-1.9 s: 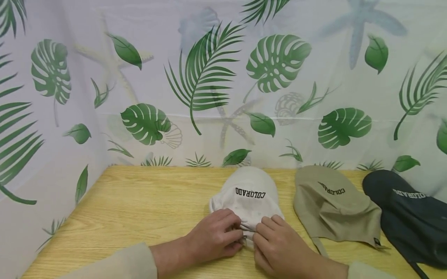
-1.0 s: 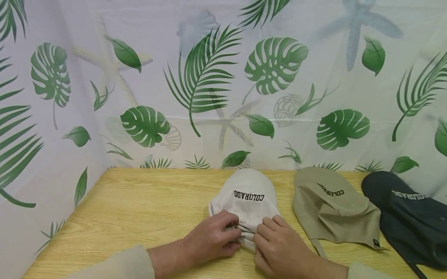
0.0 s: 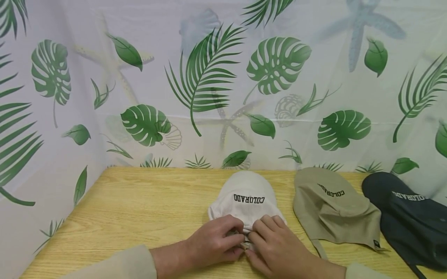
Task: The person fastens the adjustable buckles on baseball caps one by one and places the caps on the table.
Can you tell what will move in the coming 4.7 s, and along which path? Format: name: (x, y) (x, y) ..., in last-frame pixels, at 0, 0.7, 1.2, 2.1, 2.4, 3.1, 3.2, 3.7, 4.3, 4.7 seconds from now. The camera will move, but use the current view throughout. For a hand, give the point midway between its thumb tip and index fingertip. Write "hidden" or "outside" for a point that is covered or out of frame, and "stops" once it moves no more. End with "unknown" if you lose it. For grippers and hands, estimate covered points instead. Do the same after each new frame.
off-white Colorado baseball cap: (246, 211) (246, 212) (245, 211) (243, 211) (235, 211) (206, 205) (200, 205) (166, 205) (126, 205) (113, 204)
left hand: (247, 235) (249, 235) (251, 222) (251, 227) (243, 225) (215, 218) (210, 218) (178, 217) (140, 216) (126, 216)
right hand: (252, 235) (254, 236) (253, 237) (274, 224) (289, 220) (326, 222) (332, 223) (351, 229) (366, 236) (366, 238)

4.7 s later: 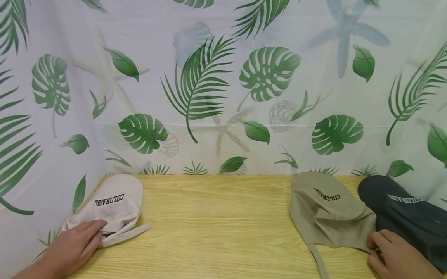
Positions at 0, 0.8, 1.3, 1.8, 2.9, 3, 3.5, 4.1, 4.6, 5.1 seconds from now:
khaki Colorado baseball cap: (329, 210) (327, 211) (324, 211) (320, 211) (299, 211) (297, 210) (288, 211) (272, 211) (259, 212) (251, 213)
left hand: (123, 222) (133, 212) (148, 213) (166, 212) (201, 216) (203, 216) (208, 218) (220, 217) (236, 213) (233, 231)
right hand: (363, 241) (358, 243) (352, 245) (346, 246) (308, 243) (307, 243) (297, 245) (285, 247) (271, 248) (272, 252)

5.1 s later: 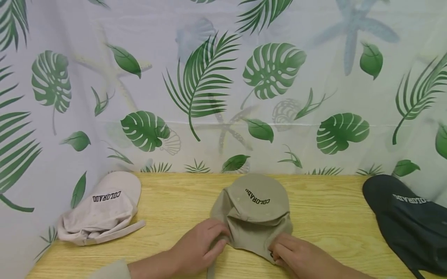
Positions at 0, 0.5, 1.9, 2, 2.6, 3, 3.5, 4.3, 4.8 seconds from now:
left hand: (235, 230) (233, 243) (240, 257) (240, 257) (241, 259) (242, 257) (243, 260) (241, 253) (242, 253)
right hand: (275, 251) (275, 258) (271, 248) (272, 252) (272, 243) (272, 248) (274, 256) (273, 244) (272, 248)

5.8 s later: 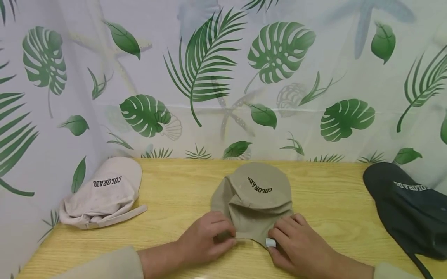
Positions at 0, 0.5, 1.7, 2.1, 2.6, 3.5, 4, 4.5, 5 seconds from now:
left hand: (242, 231) (250, 236) (247, 231) (248, 230) (249, 229) (250, 230) (250, 228) (250, 230) (253, 232)

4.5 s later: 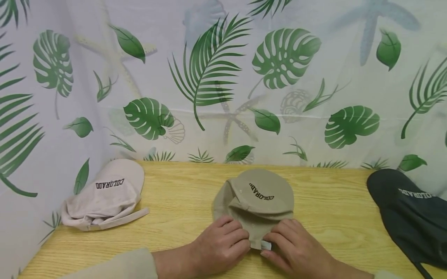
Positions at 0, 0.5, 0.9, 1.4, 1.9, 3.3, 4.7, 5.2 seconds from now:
left hand: (251, 236) (254, 238) (252, 236) (252, 236) (254, 238) (255, 236) (258, 243) (260, 246)

